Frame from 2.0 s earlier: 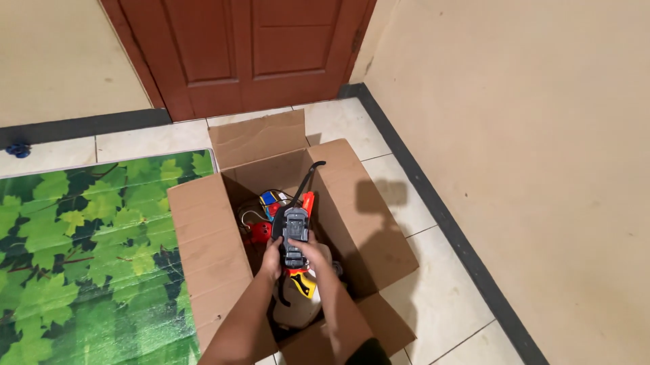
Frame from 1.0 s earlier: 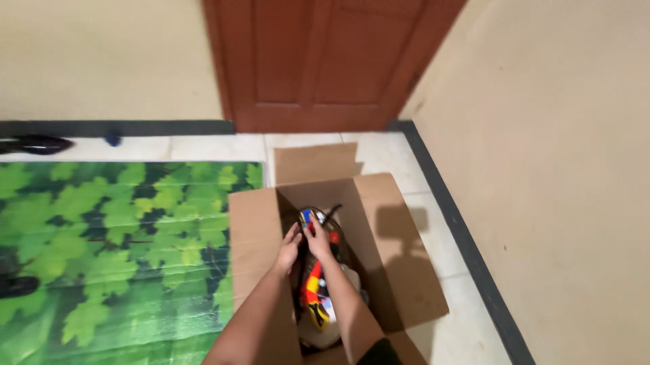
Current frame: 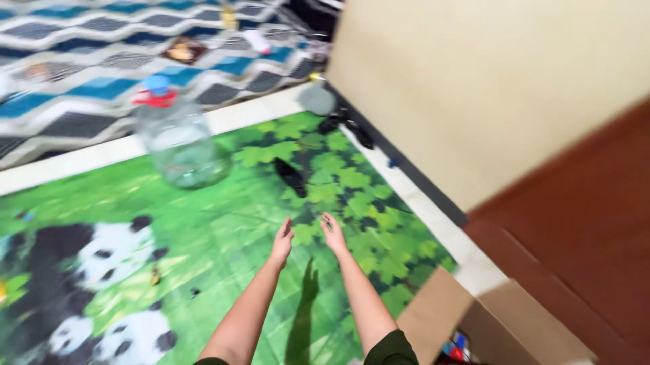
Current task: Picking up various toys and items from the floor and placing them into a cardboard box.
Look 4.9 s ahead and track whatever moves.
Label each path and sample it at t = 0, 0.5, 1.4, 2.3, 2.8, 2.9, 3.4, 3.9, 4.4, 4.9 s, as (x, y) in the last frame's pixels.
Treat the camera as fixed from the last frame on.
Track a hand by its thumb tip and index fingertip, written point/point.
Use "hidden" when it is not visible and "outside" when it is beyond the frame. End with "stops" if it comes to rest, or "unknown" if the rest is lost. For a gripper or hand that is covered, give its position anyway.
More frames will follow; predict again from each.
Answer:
small blue toy: (24, 215) (24, 215) (24, 215) (24, 215) (24, 215) (24, 215) (24, 215) (13, 214) (0, 243) (18, 270)
tiny black piece: (195, 293) (195, 293) (197, 277) hidden hidden hidden hidden hidden hidden hidden
left hand: (294, 227)/(290, 210) (190, 281)/(179, 265) (150, 297)/(141, 282) (113, 332)/(77, 327) (90, 311)/(48, 314) (92, 310)/(43, 319) (97, 310)/(52, 317) (96, 309)/(52, 316) (95, 311)/(51, 320) (96, 311)/(56, 317)
right hand: (320, 221)/(323, 211) (234, 253)/(237, 243) (216, 282)/(217, 274) (178, 268)/(178, 258) (112, 272)/(107, 272) (105, 269)/(99, 266) (97, 238)/(94, 228) (91, 215)/(74, 197) (72, 234)/(74, 232) (58, 302)/(59, 274)

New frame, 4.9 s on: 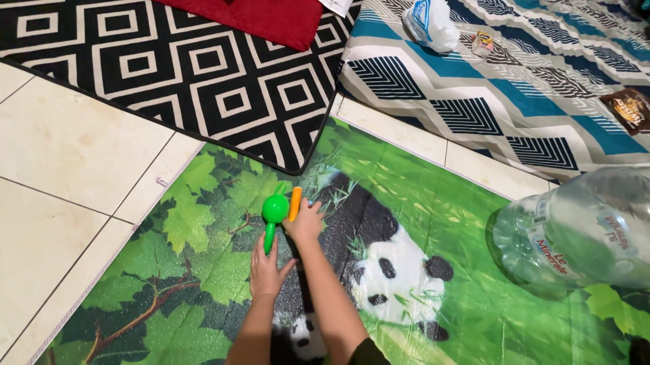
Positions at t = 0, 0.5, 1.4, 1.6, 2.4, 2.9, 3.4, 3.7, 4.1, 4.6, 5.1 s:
green bunny rattle: (274, 211) (262, 219) (331, 325) (399, 329) outside hidden outside outside outside outside outside
orange tube: (295, 205) (316, 289) (376, 350) outside outside hidden outside outside outside outside outside
small blue toy: (329, 227) (329, 324) outside hidden hidden hidden hidden hidden outside hidden hidden
yellow and black keychain: hidden hidden (346, 324) (377, 336) outside outside outside outside hidden hidden hidden
left hand: (295, 259)/(275, 235) (272, 244)/(272, 234) (333, 307)/(333, 289) (373, 311)/(375, 293) outside outside outside outside outside outside outside
right hand: (284, 222)/(303, 202) (306, 284)/(327, 272) (347, 296)/(365, 289) (386, 300)/(404, 296) outside outside outside outside outside outside outside

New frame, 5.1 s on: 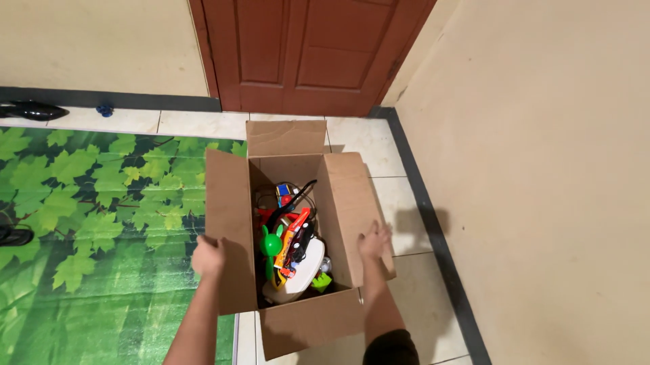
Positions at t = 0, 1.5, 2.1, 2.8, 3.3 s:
cardboard box: (297, 231) (98, 295) outside hidden hidden
left hand: (224, 237)/(206, 239) (63, 297)/(41, 289) outside unknown
right hand: (360, 232)/(376, 218) (207, 211)/(209, 210) outside unknown

